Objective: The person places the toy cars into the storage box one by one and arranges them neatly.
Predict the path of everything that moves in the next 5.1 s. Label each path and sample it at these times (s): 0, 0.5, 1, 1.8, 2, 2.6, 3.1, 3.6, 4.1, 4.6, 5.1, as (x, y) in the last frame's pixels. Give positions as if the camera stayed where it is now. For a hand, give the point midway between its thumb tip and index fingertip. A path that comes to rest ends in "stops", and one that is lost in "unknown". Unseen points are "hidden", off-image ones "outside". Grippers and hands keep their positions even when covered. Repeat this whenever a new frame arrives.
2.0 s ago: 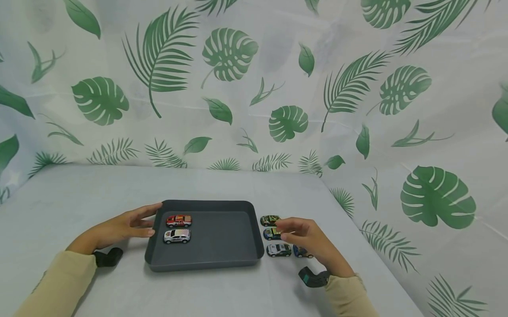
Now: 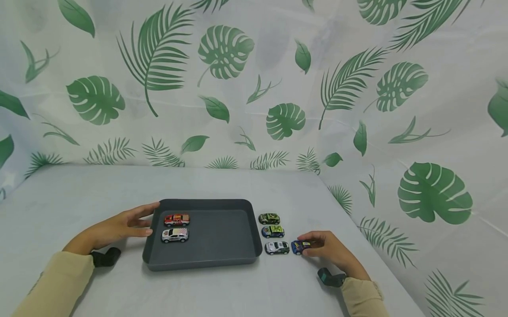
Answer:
dark blue toy car with yellow markings: (302, 247) (302, 244) (299, 237) (284, 233) (279, 232) (267, 232) (256, 234) (243, 236) (234, 236) (226, 237) (217, 238)
right hand: (309, 246) (308, 243) (305, 236) (291, 231) (287, 230) (274, 230) (263, 230) (250, 232) (240, 233) (232, 235) (226, 236)

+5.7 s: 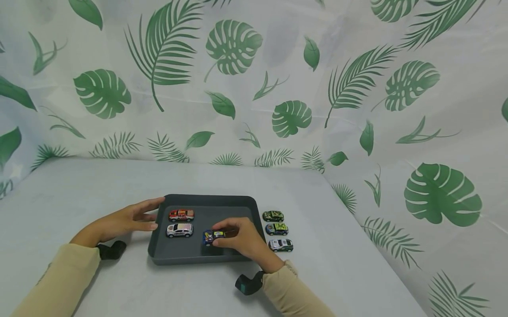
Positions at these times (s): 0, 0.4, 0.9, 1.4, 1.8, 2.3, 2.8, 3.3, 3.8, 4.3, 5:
dark blue toy car with yellow markings: (214, 236) (208, 236) (199, 237) (192, 239) (185, 241) (182, 245) stops
right hand: (222, 235) (215, 235) (206, 236) (198, 238) (192, 239) (188, 244) (189, 244) (195, 238) (205, 233) (218, 229) (239, 220)

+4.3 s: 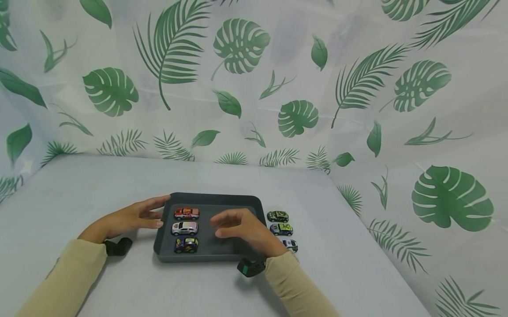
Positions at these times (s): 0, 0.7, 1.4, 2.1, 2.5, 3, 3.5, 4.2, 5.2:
dark green camouflage toy car: (278, 217) (278, 217) (278, 217) (278, 217) (278, 217) (278, 217) (279, 215) (280, 214) (273, 205)
right hand: (223, 228) (244, 219) (264, 208) (284, 203) (289, 204) (292, 209) (291, 214) (292, 214) (285, 204)

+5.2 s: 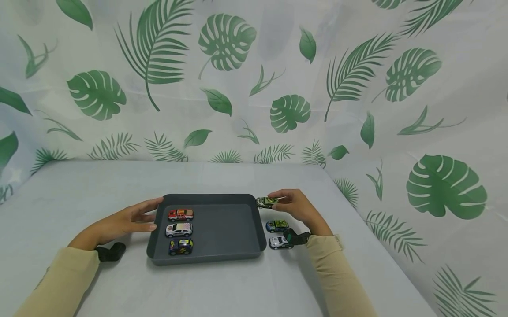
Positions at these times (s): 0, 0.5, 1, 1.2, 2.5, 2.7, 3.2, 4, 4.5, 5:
dark green camouflage toy car: (267, 203) (257, 204) (248, 204) (244, 205) (223, 208) (221, 209) (216, 211) stops
right hand: (278, 201) (269, 204) (261, 203) (257, 203) (236, 205) (233, 207) (229, 210) (229, 212) (229, 209) (231, 213)

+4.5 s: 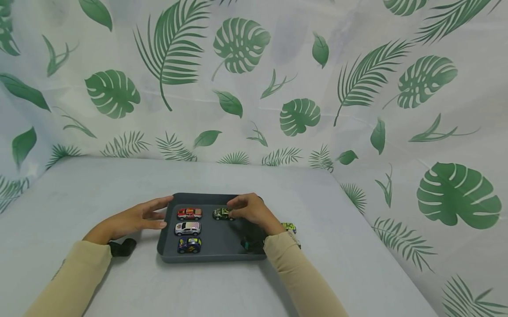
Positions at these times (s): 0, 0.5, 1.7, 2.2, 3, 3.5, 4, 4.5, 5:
right hand: (237, 210) (239, 214) (259, 215) (267, 212) (284, 210) (293, 212) (296, 218) (296, 223) (296, 227)

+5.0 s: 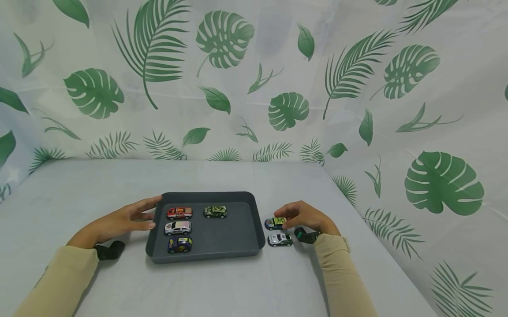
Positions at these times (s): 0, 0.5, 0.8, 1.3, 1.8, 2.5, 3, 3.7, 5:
lime green and blue toy car: (276, 224) (276, 223) (276, 219) (275, 214) (270, 212) (258, 212) (248, 213) (235, 216) (218, 218)
right hand: (287, 222) (287, 222) (287, 219) (287, 214) (283, 210) (269, 212) (260, 212) (247, 215) (229, 217)

